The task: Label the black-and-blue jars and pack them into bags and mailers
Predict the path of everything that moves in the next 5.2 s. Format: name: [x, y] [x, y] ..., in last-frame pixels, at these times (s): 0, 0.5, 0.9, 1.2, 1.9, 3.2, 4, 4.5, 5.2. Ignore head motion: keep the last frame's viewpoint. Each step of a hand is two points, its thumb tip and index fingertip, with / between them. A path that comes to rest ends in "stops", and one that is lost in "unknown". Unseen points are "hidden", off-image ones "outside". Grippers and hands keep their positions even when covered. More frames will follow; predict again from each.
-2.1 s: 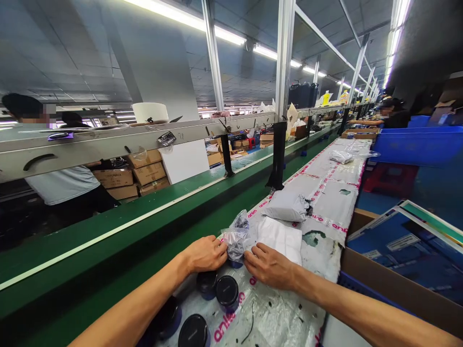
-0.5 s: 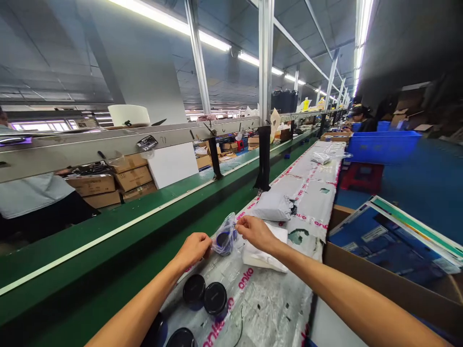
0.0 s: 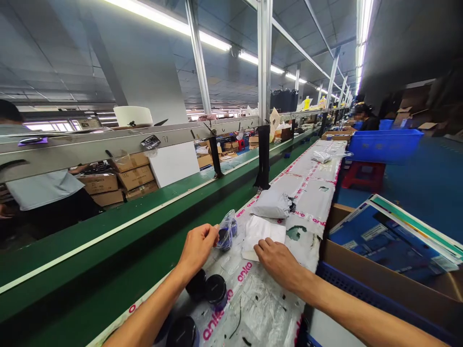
black-and-blue jar: [216, 291] [216, 291] [216, 291] [216, 291] [216, 291] [224, 286] [232, 272] [235, 272] [234, 269]
clear plastic bag: hidden [257, 240] [257, 236] [246, 254] [214, 274] [224, 277] [232, 255] [233, 255] [234, 263]
left hand: [218, 225]/[217, 242] [252, 256]/[251, 256] [258, 254]/[253, 251] [246, 232]/[244, 247] [196, 294]/[201, 295] [217, 301]/[212, 298] [218, 280]/[221, 283] [223, 283]/[226, 282] [217, 259]/[219, 266]
right hand: [264, 254]/[256, 256] [258, 244]/[260, 248] [259, 232]/[261, 238] [244, 242]/[251, 245] [230, 277]/[226, 284] [242, 280]/[241, 286] [244, 271]/[241, 278] [247, 278]/[247, 280] [242, 246]/[242, 249]

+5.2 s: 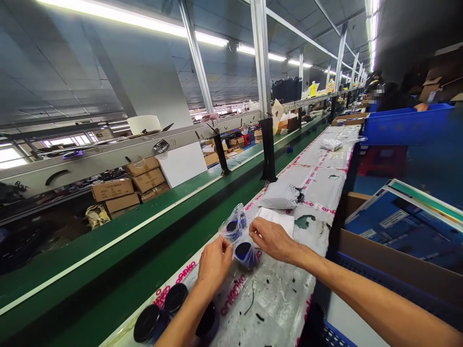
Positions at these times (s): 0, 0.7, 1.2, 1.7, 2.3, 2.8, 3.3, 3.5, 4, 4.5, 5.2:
black-and-blue jar: [245, 254] [240, 249] [243, 244] hidden hidden hidden hidden hidden hidden hidden [239, 244]
clear plastic bag: [245, 251] [240, 247] [244, 241] hidden hidden hidden hidden hidden hidden hidden [240, 241]
clear plastic bag: hidden hidden [265, 237] [268, 231] [257, 239] [204, 247] [211, 262] [212, 262] [211, 263] [212, 265] [215, 260]
left hand: [229, 248]/[231, 253] [244, 248]/[235, 235] [244, 245]/[240, 234] [256, 241]/[251, 228] [253, 233]/[249, 244] [194, 248]/[192, 252] [196, 275]/[198, 276] [197, 279]/[201, 279] [198, 274]/[198, 277] [197, 277]/[199, 282] [204, 289]/[203, 288]
right hand: [252, 235]/[251, 238] [271, 244]/[271, 241] [273, 236]/[271, 241] [273, 229]/[276, 236] [260, 233]/[264, 236] [213, 248]/[213, 255] [224, 267]/[223, 270] [225, 271]/[223, 275] [225, 263]/[222, 266] [224, 271]/[222, 278] [225, 281]/[228, 284]

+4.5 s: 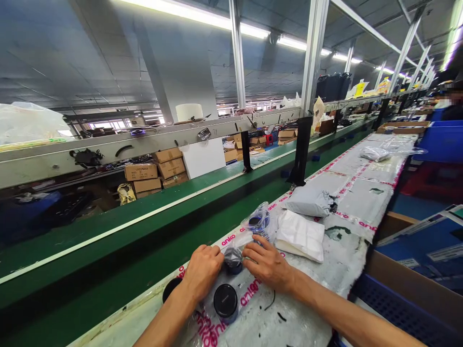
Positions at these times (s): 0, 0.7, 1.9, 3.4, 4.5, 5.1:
black-and-blue jar: [233, 260] [233, 259] [244, 240] stops
clear plastic bag: [234, 253] [236, 248] [241, 234] [245, 240] stops
clear plastic bag: hidden hidden hidden [296, 229] [225, 269] [228, 292]
left hand: [220, 260]/[220, 265] [225, 272]/[223, 271] [230, 231]/[226, 240] [308, 267]/[303, 253] [213, 273]/[210, 277] [204, 305]/[214, 306]
right hand: [247, 260]/[244, 266] [246, 270]/[248, 273] [258, 215]/[254, 213] [302, 228]/[303, 232] [236, 257]/[236, 263] [245, 284]/[241, 292]

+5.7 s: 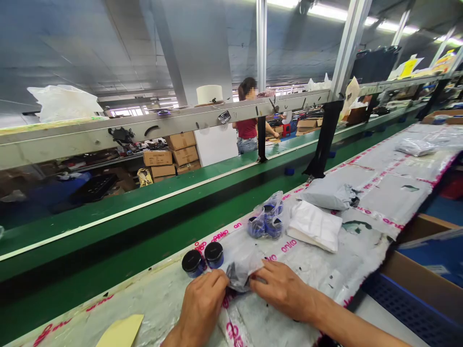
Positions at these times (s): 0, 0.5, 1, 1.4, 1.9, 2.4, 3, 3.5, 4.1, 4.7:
black-and-blue jar: [238, 277] [238, 275] [239, 272] [239, 268] [240, 274] [242, 267] [251, 250] [259, 251] [260, 258] [260, 252]
clear plastic bag: [244, 266] [241, 270] [240, 269] [240, 265] [240, 271] [242, 264] [255, 249] [261, 248] [264, 257] [262, 250]
clear plastic bag: hidden hidden hidden hidden hidden hidden hidden hidden [308, 218] [270, 226]
left hand: [222, 283]/[229, 288] [222, 285]/[228, 291] [223, 290]/[232, 291] [227, 289]/[232, 285] [237, 290]/[236, 270] [238, 264]/[232, 288] [250, 262]/[253, 245] [254, 246]/[250, 250] [258, 270]/[268, 252] [263, 233]/[258, 228]
right hand: [256, 283]/[254, 290] [258, 277]/[255, 283] [258, 275]/[256, 277] [261, 272]/[254, 266] [259, 288]/[245, 272] [255, 270]/[260, 279] [273, 238]/[269, 242] [305, 229]/[302, 230] [308, 221]/[309, 225] [280, 225]/[281, 225]

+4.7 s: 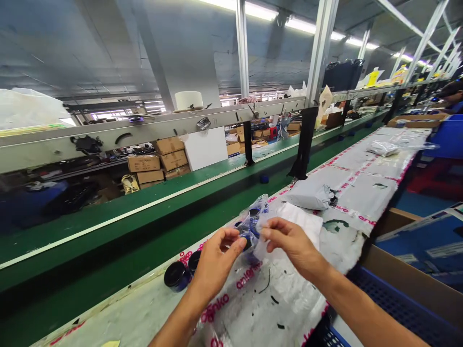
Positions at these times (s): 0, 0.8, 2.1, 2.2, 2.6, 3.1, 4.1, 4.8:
black-and-blue jar: [249, 259] [250, 248] [250, 248] [250, 248] [250, 248] [250, 248] [250, 248] hidden
black-and-blue jar: [196, 261] [196, 261] [200, 268] [199, 267] [200, 254] [206, 244] [228, 242] [235, 244]
clear plastic bag: [250, 257] [251, 246] [251, 246] [251, 246] [251, 246] [251, 246] [251, 246] hidden
clear plastic bag: [253, 234] [193, 227] [204, 258] [204, 259] [200, 246] [207, 241] [230, 238] [237, 238]
left hand: [246, 242]/[242, 237] [177, 244]/[182, 239] [183, 282]/[191, 280] [185, 283]/[190, 282] [197, 261]/[192, 268] [188, 240]/[192, 246] [227, 248]/[230, 231] [239, 245]/[240, 228]
right hand: [261, 233]/[264, 233] [204, 231]/[200, 235] [215, 272]/[213, 275] [215, 274]/[213, 276] [209, 255]/[212, 259] [218, 226]/[216, 228] [293, 232]/[289, 236] [295, 224]/[297, 230]

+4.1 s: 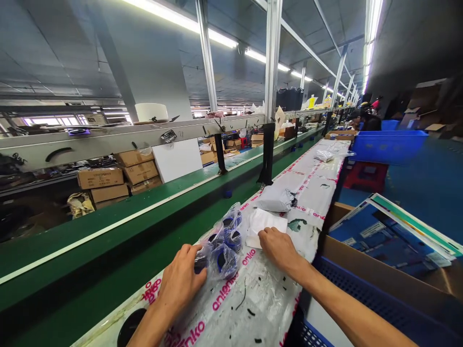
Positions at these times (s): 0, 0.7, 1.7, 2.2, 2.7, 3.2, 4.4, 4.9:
black-and-blue jar: [134, 327] [134, 327] [134, 327] [134, 327] [134, 327] outside [134, 300] [136, 312]
clear plastic bag: hidden [260, 229] [222, 247] [122, 307] [118, 327] [122, 342] [137, 289] [139, 306]
left hand: [200, 268]/[202, 249] [212, 263]/[213, 243] [219, 243]/[217, 252] [99, 320]/[114, 307] outside outside [128, 307]/[126, 321] [124, 294]/[122, 307]
right hand: [263, 238]/[261, 242] [264, 229]/[266, 235] [227, 242]/[232, 245] [146, 299]/[138, 307] [156, 325]/[148, 331] [158, 343]/outside [154, 303]/[154, 311] [157, 275]/[153, 279]

